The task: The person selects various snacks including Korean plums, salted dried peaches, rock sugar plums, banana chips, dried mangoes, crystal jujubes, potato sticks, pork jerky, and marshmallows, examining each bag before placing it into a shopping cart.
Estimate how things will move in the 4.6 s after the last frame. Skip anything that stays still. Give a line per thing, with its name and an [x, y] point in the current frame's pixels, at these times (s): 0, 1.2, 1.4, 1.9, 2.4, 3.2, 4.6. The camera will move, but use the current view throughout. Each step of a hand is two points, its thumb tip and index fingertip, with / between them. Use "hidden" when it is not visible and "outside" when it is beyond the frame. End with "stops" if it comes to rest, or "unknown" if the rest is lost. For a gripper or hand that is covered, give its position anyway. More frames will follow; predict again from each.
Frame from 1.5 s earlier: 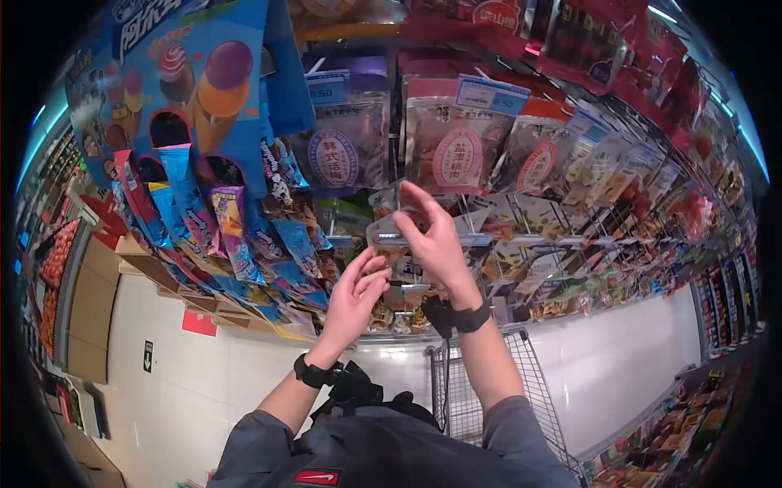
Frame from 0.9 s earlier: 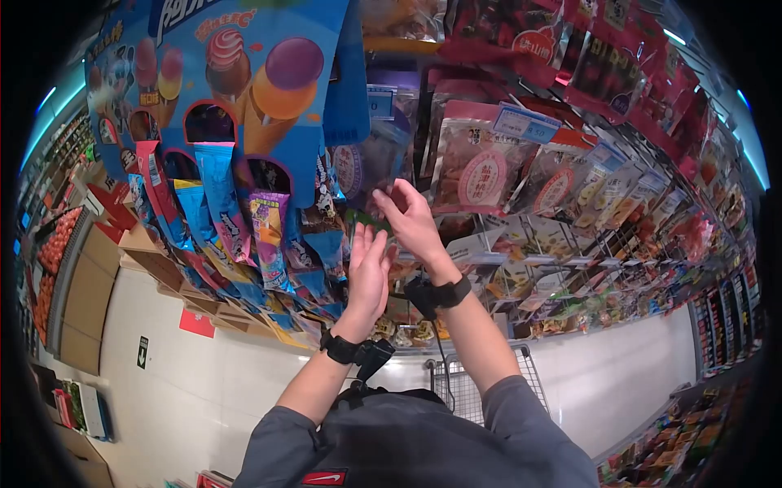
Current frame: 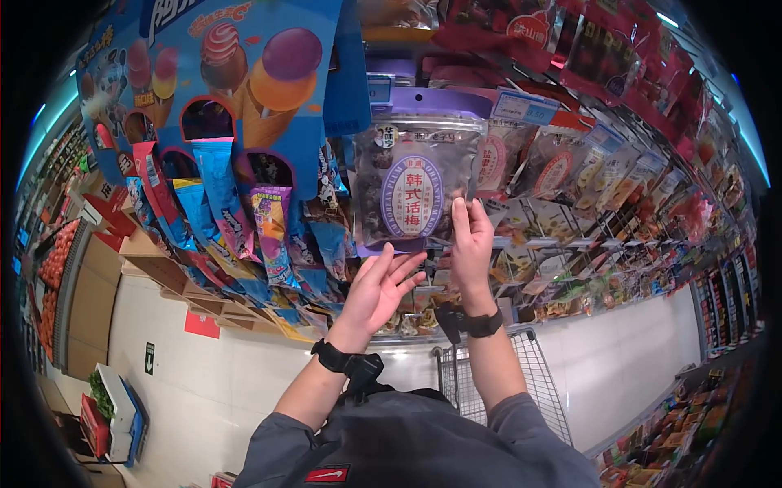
purple bag of Korean plums: [417, 174] [415, 287] [426, 292] [442, 307] [449, 310] [427, 295] [437, 285]
left hand: [388, 248]/[405, 244] [395, 336]/[366, 292] [399, 343]/[376, 296] [420, 351]/[393, 299] [435, 372]/[421, 315] [410, 350]/[401, 312] [410, 344]/[385, 293]
right hand: [459, 201]/[449, 203] [445, 341]/[435, 318] [456, 333]/[438, 316] [450, 330]/[416, 320] [457, 326]/[449, 312] [463, 330]/[463, 309] [466, 328]/[451, 307]

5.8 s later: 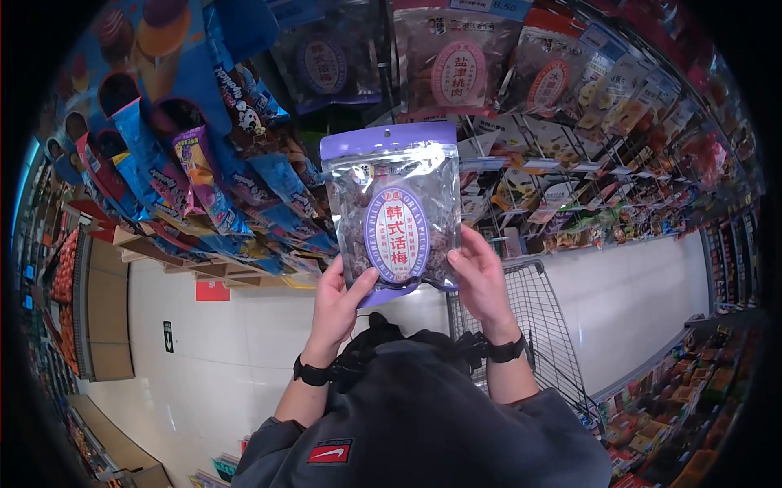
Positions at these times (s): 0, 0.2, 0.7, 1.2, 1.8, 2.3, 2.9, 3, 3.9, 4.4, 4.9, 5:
purple bag of Korean plums: [393, 213] [393, 215] [398, 237] [414, 266] [419, 236] [421, 251] [451, 241] [450, 238] [533, 316] [521, 354] [498, 359] [492, 358]
left hand: [371, 271]/[371, 247] [376, 274]/[373, 247] [373, 269]/[365, 247] [371, 268]/[370, 241] [372, 273]/[370, 256] [352, 278]/[368, 250] [422, 283]/[416, 261] [422, 277]/[416, 255] [493, 310]/[498, 300] [520, 334]/[519, 333] [495, 340]/[500, 336] [489, 338]/[494, 335]
right hand: [452, 255]/[451, 225] [452, 255]/[452, 225] [453, 253]/[454, 231] [455, 261]/[454, 241] [471, 260]/[468, 241] [494, 259]/[469, 235] [478, 279]/[480, 271] [476, 279]/[488, 271] [523, 344]/[528, 332] [526, 382]/[527, 377] [502, 384]/[500, 383] [495, 383]/[494, 383]

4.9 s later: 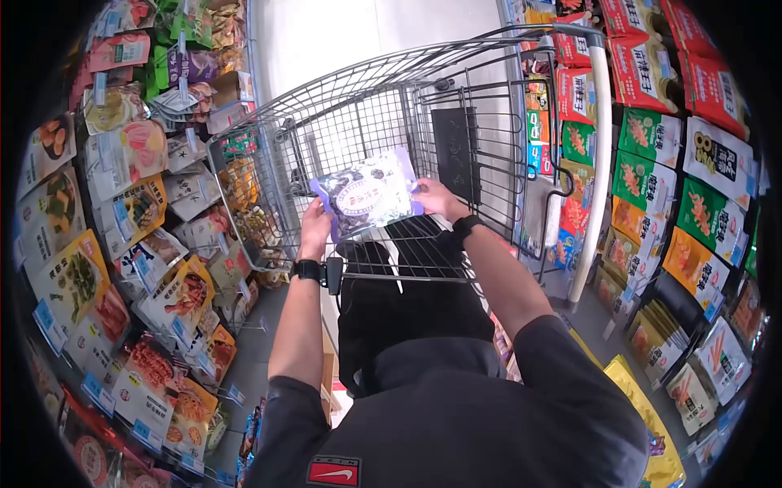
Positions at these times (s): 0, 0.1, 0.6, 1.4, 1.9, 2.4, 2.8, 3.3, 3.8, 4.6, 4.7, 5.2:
purple bag of Korean plums: [368, 195] [368, 195] [384, 182] [381, 188] [381, 188] [381, 188] [381, 188] [381, 188] [381, 188] hidden hidden hidden
left hand: [331, 213]/[328, 195] [333, 212]/[331, 195] [359, 190]/[353, 180] [289, 212]/[286, 196] [246, 393]/[238, 378] outside outside outside outside outside outside outside
right hand: [409, 195]/[410, 188] [410, 198]/[411, 189] [407, 199]/[412, 192] [375, 225]/[385, 222] [323, 324]/[316, 292] outside/[170, 483] outside/[119, 480] outside/[137, 487] outside outside outside outside

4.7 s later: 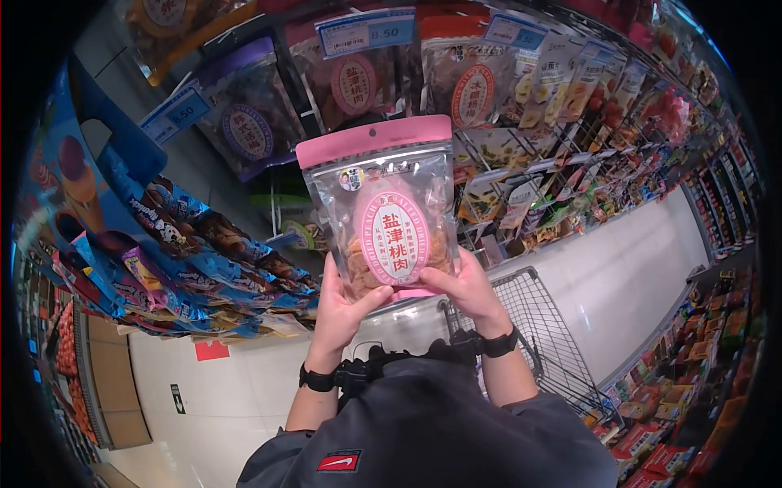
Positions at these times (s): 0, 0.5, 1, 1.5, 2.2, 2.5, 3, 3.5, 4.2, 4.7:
pink bag of salted dried peaches: [385, 213] [403, 210] [407, 212] [380, 210] [378, 215] [378, 212] [386, 197] [427, 229] [403, 203] [385, 212]
left hand: [389, 290]/[358, 238] [388, 281]/[340, 228] [363, 290]/[367, 243] [360, 292]/[348, 248] [357, 290]/[348, 250] [359, 289]/[348, 248] [371, 282]/[333, 245] [401, 301]/[366, 248] [345, 281]/[354, 253] [358, 277]/[341, 251]
right hand: [423, 273]/[417, 247] [455, 259]/[420, 251] [429, 270]/[429, 222] [428, 272]/[420, 240] [432, 264]/[425, 234] [429, 266]/[420, 237] [434, 263]/[430, 237] [449, 272]/[431, 247] [445, 254]/[443, 238] [444, 252]/[439, 231]

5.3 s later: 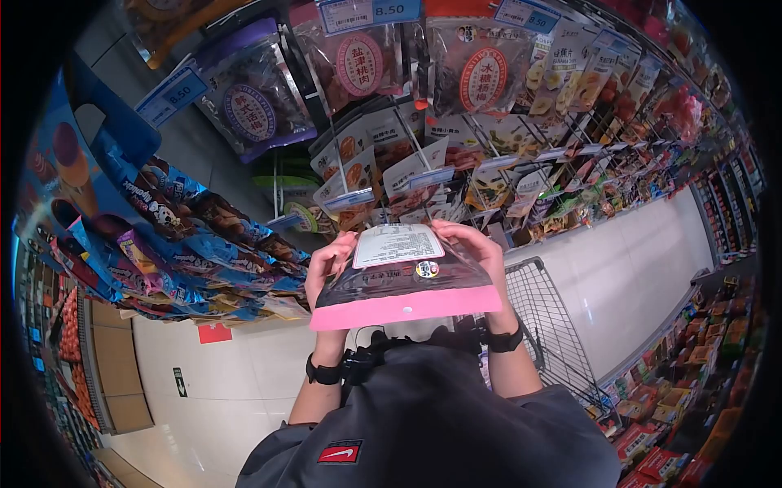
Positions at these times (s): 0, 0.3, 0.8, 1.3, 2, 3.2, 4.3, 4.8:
pink bag of salted dried peaches: [401, 274] [399, 241] [398, 227] [404, 230] [432, 274] [549, 352] [515, 360] [525, 359]
left hand: [353, 266]/[345, 246] [357, 264]/[347, 248] [338, 272]/[338, 242] [318, 309]/[321, 237] [357, 264]/[386, 267] [553, 325]/[550, 323] [507, 353]/[509, 347] [512, 357]/[508, 354]
right hand: [440, 259]/[441, 231] [446, 249]/[444, 229] [459, 253]/[455, 222] [475, 281]/[456, 224] [488, 293]/[471, 276] [562, 370]/[561, 364] [505, 373]/[511, 384] [486, 385]/[486, 377]

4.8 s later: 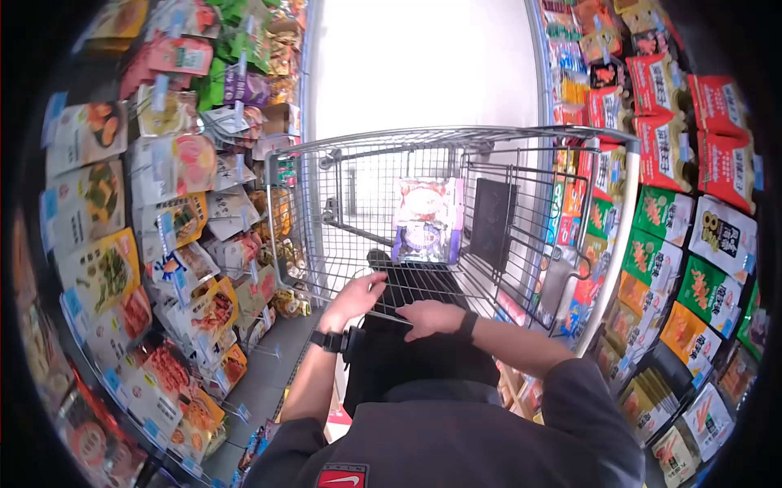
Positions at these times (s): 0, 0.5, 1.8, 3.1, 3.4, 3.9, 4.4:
orange bag of rock sugar plums: [92, 442] [92, 442] [92, 442] [92, 442] [85, 446] hidden [124, 473]
metal wire shopping cart: [440, 226] [440, 217] [456, 70] hidden hidden hidden hidden
left hand: [383, 286]/[383, 276] [372, 333]/[360, 304] [332, 316]/[315, 279] [118, 472]/[119, 473] [115, 471]/[114, 466] outside outside
right hand: [408, 335]/[402, 316] [418, 321]/[404, 307] [433, 146]/[430, 140] [93, 448]/[69, 421] [90, 438]/[66, 411] unknown

